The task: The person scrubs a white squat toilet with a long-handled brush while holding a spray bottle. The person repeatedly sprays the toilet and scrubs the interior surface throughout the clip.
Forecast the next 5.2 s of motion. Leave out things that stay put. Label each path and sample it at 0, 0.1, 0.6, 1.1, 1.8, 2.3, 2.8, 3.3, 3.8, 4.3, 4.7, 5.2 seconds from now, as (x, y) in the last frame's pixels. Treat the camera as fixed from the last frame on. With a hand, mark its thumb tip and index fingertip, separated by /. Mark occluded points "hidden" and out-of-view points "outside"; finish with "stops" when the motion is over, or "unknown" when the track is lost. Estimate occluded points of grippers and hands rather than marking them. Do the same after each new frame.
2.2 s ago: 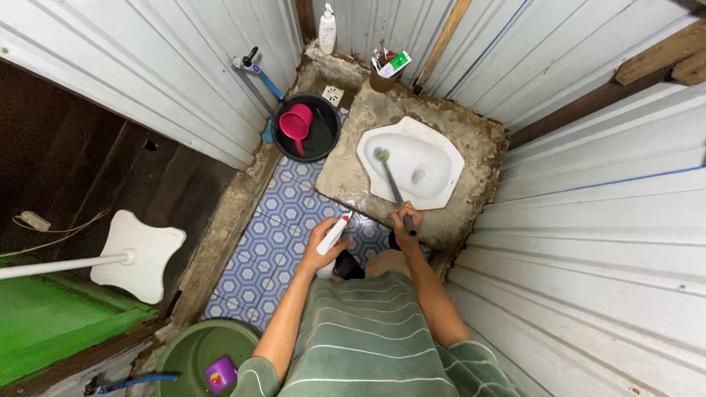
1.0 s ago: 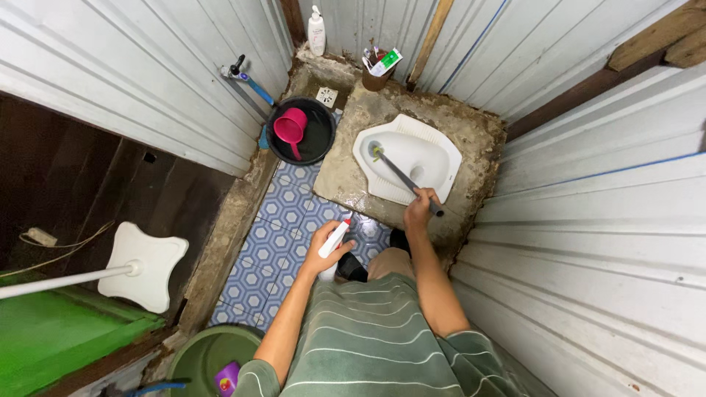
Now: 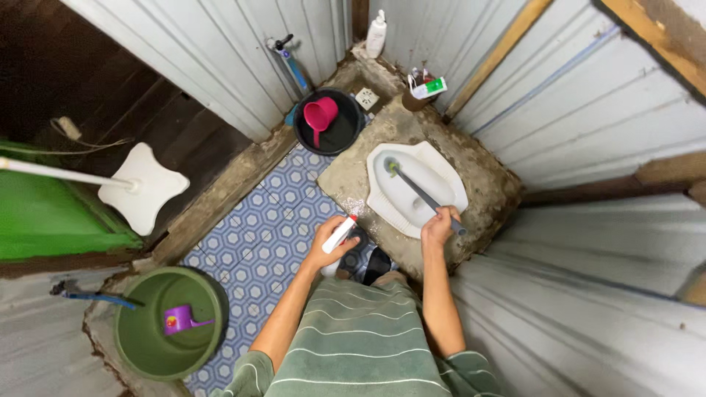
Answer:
gray long-handled toilet brush: (426, 197) (427, 193) (409, 188) (410, 189) (397, 213) (401, 225) (412, 228) (382, 225) (350, 224) (338, 220) (351, 226) (361, 228)
white spray bottle with red nozzle: (336, 241) (337, 241) (333, 241) (328, 243) (308, 245) (309, 245) (330, 251) (313, 252) (264, 240) (257, 241) (255, 241) (282, 250)
left hand: (359, 240)/(352, 228) (358, 238)/(351, 228) (354, 237)/(346, 225) (349, 238)/(341, 226) (330, 244)/(324, 231) (330, 244)/(325, 231) (350, 251)/(346, 238) (335, 256)/(333, 240) (281, 249)/(284, 234) (276, 254)/(279, 238) (275, 252)/(277, 239) (302, 259)/(301, 245)
right hand: (446, 199)/(454, 209) (444, 195)/(450, 202) (423, 187)/(434, 201) (429, 194)/(439, 201) (416, 202)/(421, 228) (431, 213)/(429, 226) (431, 237)/(432, 246) (396, 245)/(391, 244) (378, 253)/(368, 257) (350, 225)/(344, 248) (368, 247)/(368, 254) (367, 239)/(370, 259)

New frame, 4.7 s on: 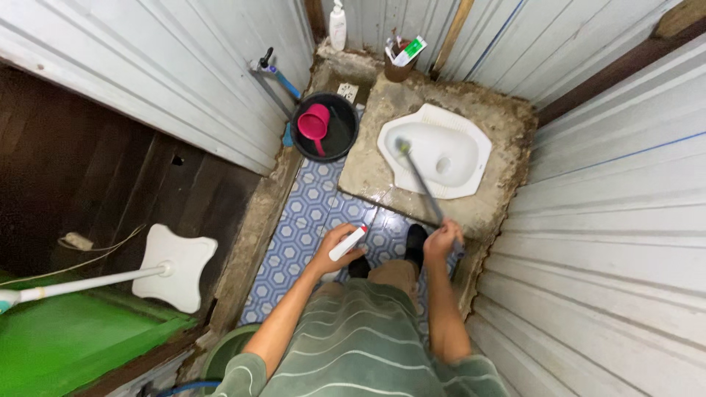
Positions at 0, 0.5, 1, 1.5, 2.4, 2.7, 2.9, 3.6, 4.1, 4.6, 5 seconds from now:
gray long-handled toilet brush: (428, 195) (437, 194) (471, 171) (475, 175) (472, 171) (476, 173) (473, 165) (499, 139) (491, 148) (484, 154) (480, 146)
white spray bottle with red nozzle: (343, 248) (370, 246) (390, 226) (398, 223) (402, 218) (411, 217) (410, 218) (413, 221) (413, 223) (407, 225) (397, 225)
left hand: (366, 251)/(362, 238) (392, 247)/(386, 234) (410, 224)/(403, 211) (419, 215)/(410, 204) (424, 210)/(414, 199) (434, 211)/(424, 200) (432, 213)/(422, 201) (433, 213)/(422, 204) (434, 215)/(423, 205) (428, 217)/(418, 208) (418, 218)/(409, 206)
right hand: (454, 207)/(458, 214) (447, 202)/(458, 219) (471, 176)/(486, 191) (464, 183)/(483, 190) (469, 185)/(487, 189) (474, 185)/(492, 190) (468, 184)/(484, 188) (528, 136)/(541, 146) (520, 150)/(530, 161) (499, 157)/(512, 167) (496, 140)/(510, 151)

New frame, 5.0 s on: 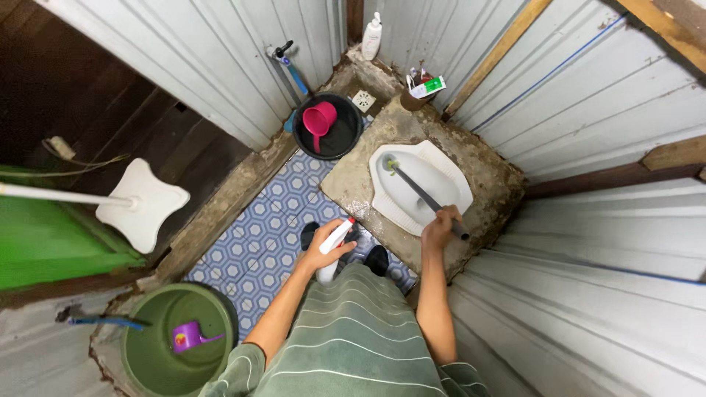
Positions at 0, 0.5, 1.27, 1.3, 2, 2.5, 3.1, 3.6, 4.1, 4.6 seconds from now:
gray long-handled toilet brush: (427, 198) (390, 187) (366, 167) (366, 169) (362, 184) (357, 192) (354, 194) (363, 194) (362, 191) (367, 199)
white spray bottle with red nozzle: (333, 245) (303, 209) (268, 176) (268, 177) (269, 179) (278, 179) (280, 192) (280, 195) (278, 192) (274, 189)
left hand: (355, 245)/(351, 231) (322, 216)/(322, 199) (286, 186)/(290, 173) (286, 186)/(290, 173) (287, 188)/(293, 175) (293, 190)/(299, 176) (297, 203)/(302, 190) (296, 205)/(301, 193) (295, 203)/(300, 192) (292, 198)/(296, 186)
right hand: (442, 199)/(451, 213) (408, 191)/(408, 204) (386, 173)/(381, 184) (386, 173)/(381, 183) (368, 198)/(363, 207) (360, 209)/(356, 221) (351, 203)/(349, 215) (358, 202)/(353, 216) (352, 194)/(350, 208) (360, 205)/(359, 219)

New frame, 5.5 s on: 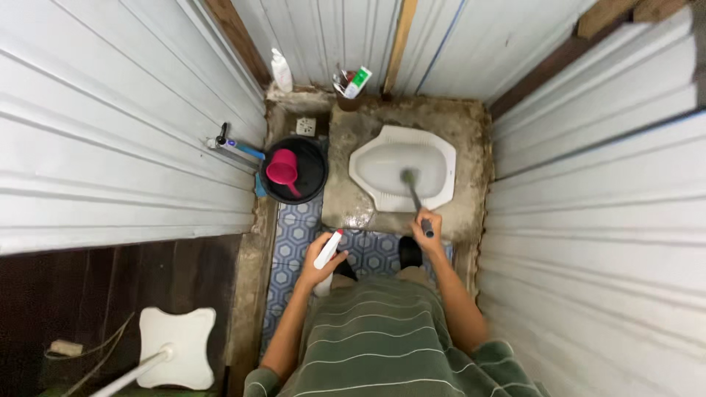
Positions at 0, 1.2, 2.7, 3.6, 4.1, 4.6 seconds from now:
gray long-handled toilet brush: (418, 204) (450, 187) (437, 213) (444, 213) (443, 185) (448, 188)
white spray bottle with red nozzle: (327, 258) (396, 257) (380, 286) (386, 313) (410, 282) (413, 281)
left hand: (347, 253)/(340, 242) (412, 246)/(401, 239) (396, 271)/(384, 265) (401, 296)/(388, 290) (423, 265)/(409, 260) (424, 263)/(410, 259)
right hand: (410, 217)/(419, 224) (453, 211)/(469, 210) (440, 224)/(455, 227) (442, 226)/(456, 230) (448, 198)/(463, 199) (454, 197)/(469, 193)

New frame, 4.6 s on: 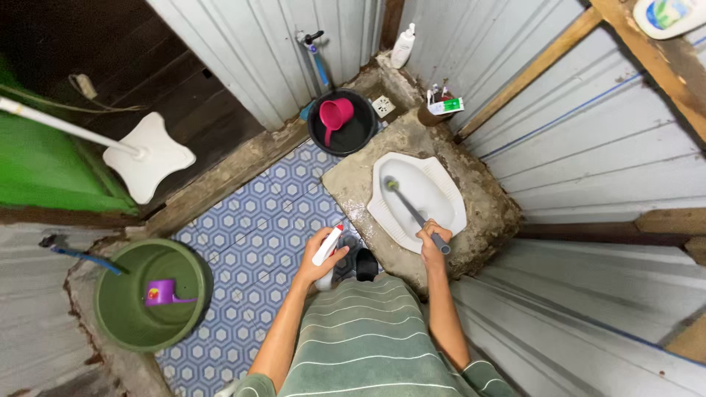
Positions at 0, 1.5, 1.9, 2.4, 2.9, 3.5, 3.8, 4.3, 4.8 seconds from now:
gray long-handled toilet brush: (417, 216) (372, 233) (363, 238) (373, 238) (378, 231) (390, 240) (402, 231) (401, 231) (388, 217)
white spray bottle with red nozzle: (327, 253) (288, 273) (275, 277) (282, 269) (292, 266) (303, 253) (311, 248) (323, 241) (302, 223)
left hand: (347, 249)/(341, 237) (309, 279)/(307, 265) (296, 283)/(296, 268) (302, 276)/(302, 261) (313, 272)/(312, 259) (324, 253)/(321, 241) (331, 247)/(328, 234) (344, 240)/(339, 226) (323, 223)/(320, 210)
right hand: (415, 226)/(427, 234) (373, 244)/(378, 257) (359, 252)/(361, 265) (371, 244)/(377, 258) (367, 241)/(370, 257) (387, 246)/(394, 263) (398, 235)/(407, 249) (389, 236)/(399, 249) (385, 225)/(392, 239)

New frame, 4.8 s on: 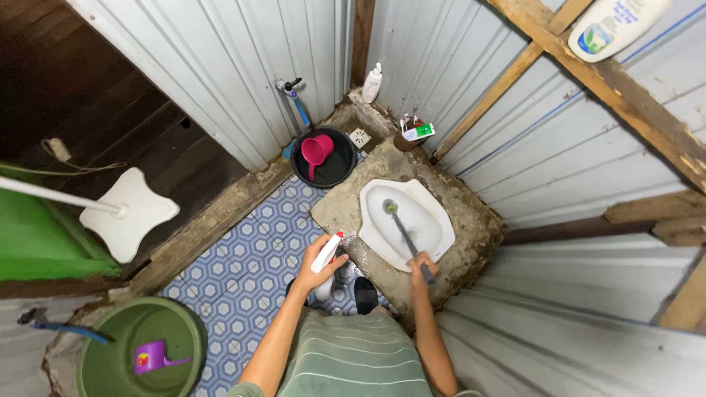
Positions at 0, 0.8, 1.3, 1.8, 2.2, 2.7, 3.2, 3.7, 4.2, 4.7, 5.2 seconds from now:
gray long-handled toilet brush: (409, 243) (371, 255) (387, 254) (423, 253) (425, 251) (402, 240) (373, 213) (365, 209) (372, 216) (404, 221) (409, 231)
white spray bottle with red nozzle: (325, 260) (278, 253) (303, 251) (346, 249) (348, 248) (333, 218) (311, 183) (301, 176) (307, 188) (323, 204) (338, 227)
left hand: (347, 258)/(341, 245) (299, 258)/(297, 246) (321, 256)/(321, 243) (365, 255)/(362, 241) (367, 257)/(367, 243) (351, 229)/(353, 216) (324, 195)/(331, 182) (316, 189)/(322, 176) (322, 200)/(328, 187) (340, 212)/(342, 200) (358, 231)/(357, 218)
right hand: (407, 251)/(418, 263) (376, 263)/(377, 278) (381, 256)/(385, 270) (418, 254)/(424, 270) (414, 255)/(422, 269) (401, 246)/(407, 260) (367, 219)/(364, 232) (361, 206)/(356, 219) (361, 215)/(362, 227) (396, 217)/(401, 234) (398, 239)/(408, 249)

